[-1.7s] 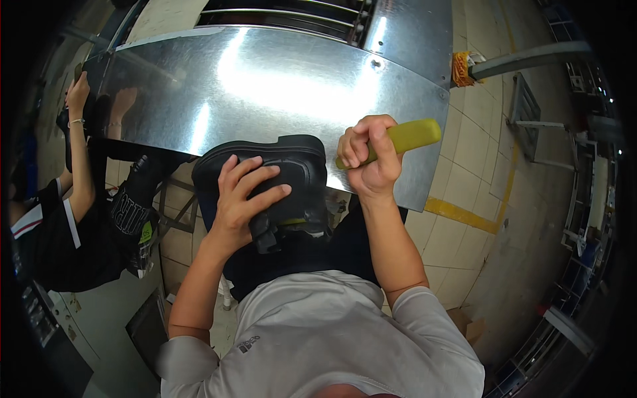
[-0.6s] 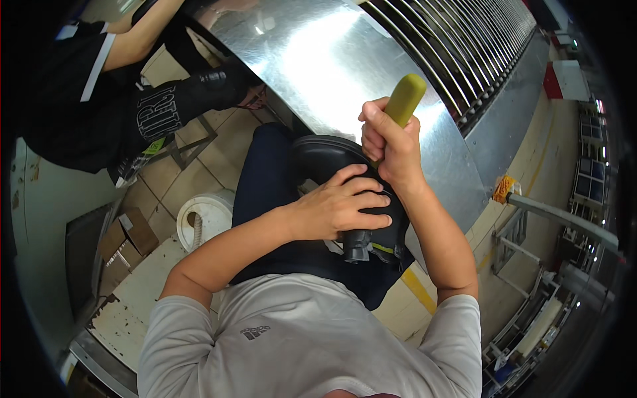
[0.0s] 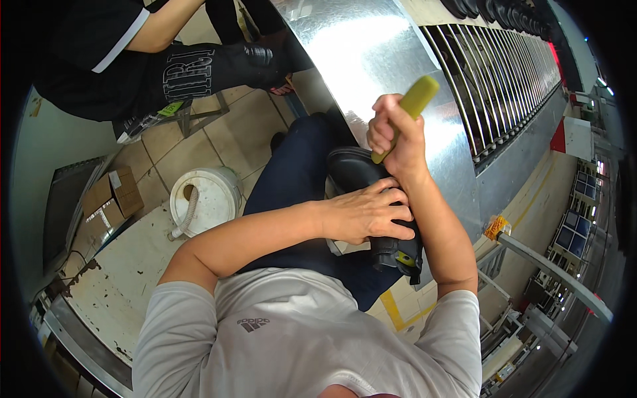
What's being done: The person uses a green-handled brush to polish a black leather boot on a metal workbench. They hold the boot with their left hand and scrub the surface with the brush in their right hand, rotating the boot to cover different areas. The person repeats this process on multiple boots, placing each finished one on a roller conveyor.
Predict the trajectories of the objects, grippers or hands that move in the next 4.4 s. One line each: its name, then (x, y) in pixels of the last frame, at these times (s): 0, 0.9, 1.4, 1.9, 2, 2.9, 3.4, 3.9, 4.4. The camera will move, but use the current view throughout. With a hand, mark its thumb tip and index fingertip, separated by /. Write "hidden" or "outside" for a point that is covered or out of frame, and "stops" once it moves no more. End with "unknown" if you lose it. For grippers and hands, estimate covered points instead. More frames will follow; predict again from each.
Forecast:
green-handled brush: (404, 117) (485, 186) (475, 142) (468, 135) (465, 134) (449, 206) (402, 234) (428, 191) (420, 160)
black leather ankle boot: (380, 204) (428, 209) (415, 200) (416, 196) (414, 196) (417, 207) (334, 220) (341, 215) (335, 215)
left hand: (377, 233)/(409, 236) (429, 224)/(413, 239) (427, 232)/(416, 242) (434, 234)/(418, 241) (434, 235)/(418, 241) (419, 167)/(407, 140) (370, 195)/(357, 186) (373, 197)/(362, 180) (376, 206)/(364, 184)
right hand: (393, 100)/(383, 108) (490, 164)/(486, 155) (459, 123)/(456, 121) (458, 114)/(455, 114) (457, 114)/(453, 113) (420, 202)/(444, 180) (395, 218)/(391, 207) (429, 172)/(420, 171) (405, 148)/(402, 147)

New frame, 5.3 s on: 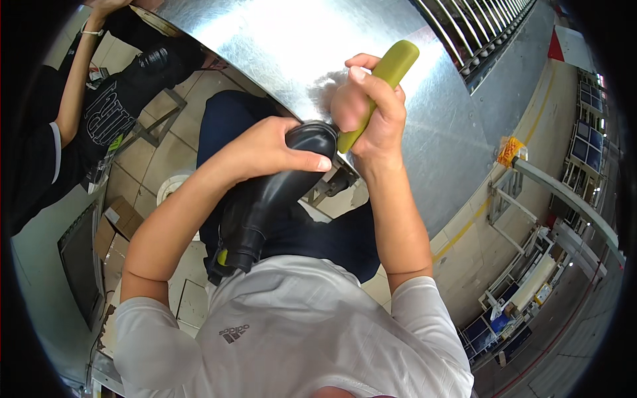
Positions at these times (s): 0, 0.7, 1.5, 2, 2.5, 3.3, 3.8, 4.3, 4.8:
green-handled brush: (377, 96) (369, 97) (389, 108) (371, 93) (363, 94) (336, 89) (361, 113) (385, 145) (352, 218)
black leather ankle boot: (274, 191) (270, 194) (263, 179) (259, 186) (257, 185) (257, 190) (260, 190) (257, 190) (257, 195)
left hand: (326, 166)/(316, 150) (311, 170)/(307, 149) (303, 164)/(290, 150) (308, 166)/(296, 149) (309, 170)/(296, 152) (314, 170)/(295, 155) (314, 170)/(292, 156) (311, 168)/(289, 157) (315, 175)/(292, 159)
right hand: (358, 69)/(349, 63) (344, 74)/(340, 70) (376, 80)/(369, 75) (354, 71)/(342, 65) (324, 89)/(318, 84) (300, 97)/(288, 84) (359, 101)/(327, 97) (390, 130)/(353, 125) (325, 200)/(326, 180)

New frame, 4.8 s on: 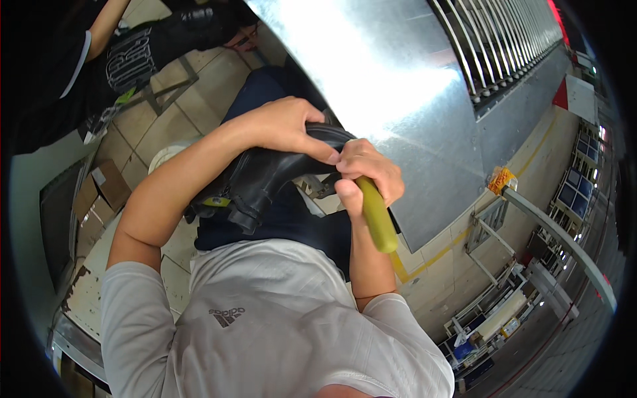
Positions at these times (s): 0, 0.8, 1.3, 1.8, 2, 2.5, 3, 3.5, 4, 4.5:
green-handled brush: (370, 202) (416, 176) (447, 192) (369, 184) (344, 159) (447, 126) (447, 135) (434, 130) (442, 147) (435, 159)
black leather ankle boot: (269, 171) (277, 165) (302, 152) (394, 149) (370, 109) (68, 289) outside hidden hidden hidden
left hand: (332, 162)/(309, 146) (325, 156)/(316, 145) (342, 129)/(340, 122) (372, 176)/(381, 110) (360, 135)/(346, 98) (76, 309)/(51, 276) outside (96, 382)/(108, 397) unknown
right hand: (350, 180)/(351, 164) (449, 183)/(414, 162) (451, 176)/(435, 157) (383, 175)/(349, 153) (330, 156)/(320, 148) (441, 126)/(450, 116) (436, 130)/(443, 126) (437, 132)/(441, 121) (440, 143)/(449, 137) (439, 145)/(447, 146)

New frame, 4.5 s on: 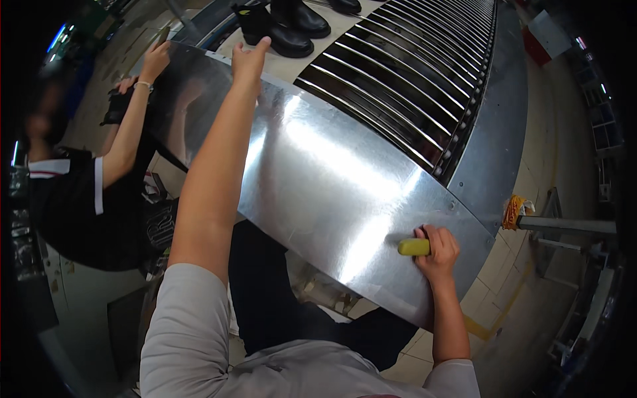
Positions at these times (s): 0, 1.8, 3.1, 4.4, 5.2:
green-handled brush: (418, 247) (426, 223) (380, 186) (412, 262) (414, 287)
black leather ankle boot: (272, 34) (316, 258) (324, 243) (338, 275) (365, 274)
left hand: (271, 40)/(242, 46) (325, 247)/(320, 236) (337, 246)/(332, 236) (344, 235)/(326, 217) (301, 179)/(328, 157)
right hand: (419, 231)/(426, 229) (413, 212)/(412, 203) (367, 160)/(364, 190) (389, 255)/(382, 263) (416, 275)/(420, 259)

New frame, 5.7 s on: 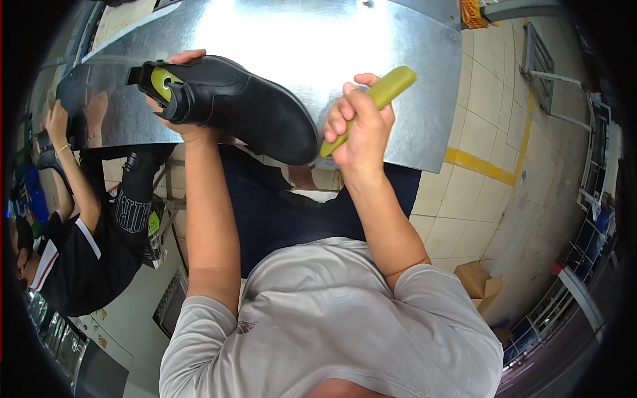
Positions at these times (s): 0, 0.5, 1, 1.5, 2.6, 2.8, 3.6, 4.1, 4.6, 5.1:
green-handled brush: (368, 109) (362, 100) (348, 57) (435, 82) (395, 35) (356, 18) (324, 164) (351, 105) (323, 60) (303, 55)
black leather ankle boot: (234, 104) (244, 105) (244, 97) (262, 117) (271, 155) (266, 156) (255, 153) (257, 141) (259, 147) (249, 149)
left hand: (151, 88)/(188, 55) (171, 79)/(195, 48) (144, 87)/(186, 52) (214, 166)/(194, 139) (288, 218)/(271, 185) (286, 217)/(275, 187) (265, 193)/(260, 163) (256, 186)/(255, 159) (266, 191)/(260, 161) (262, 183)/(262, 163)
right hand: (350, 86)/(358, 80) (341, 78)/(354, 75) (329, 33)/(334, 39) (443, 52)/(402, 52) (378, 9)/(362, 31) (303, 10)/(311, 32) (282, 174)/(281, 181) (350, 59)/(325, 75) (300, 17)/(293, 39) (268, 22)/(274, 41)

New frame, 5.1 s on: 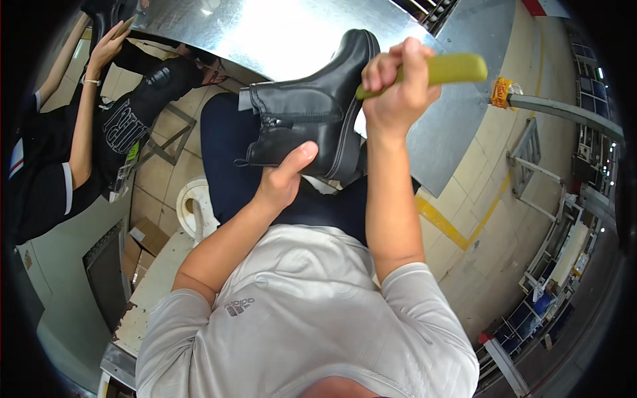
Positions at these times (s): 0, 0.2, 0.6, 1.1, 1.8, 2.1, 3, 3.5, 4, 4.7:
green-handled brush: (422, 75) (427, 106) (433, 114) (423, 105) (444, 45) (449, 48) (444, 63) (434, 63) (429, 52) (444, 48)
black leather ankle boot: (314, 114) (320, 116) (314, 111) (314, 108) (101, 297) outside hidden hidden hidden hidden
black leather ankle boot: outside outside outside outside outside outside outside outside outside (348, 50)
left hand: (311, 148)/(317, 132) (310, 152)/(316, 140) (301, 148)/(304, 126) (296, 133)/(297, 113) (103, 325)/(106, 312) outside outside outside outside (337, 38)/(336, 41)
right hand: (420, 41)/(406, 52) (445, 82)/(424, 86) (430, 93)/(424, 95) (412, 84)/(408, 90) (430, 31)/(425, 34) (440, 32)/(435, 32) (433, 47)/(432, 50) (416, 54)/(422, 55) (415, 44)/(423, 47) (427, 39)/(428, 44)

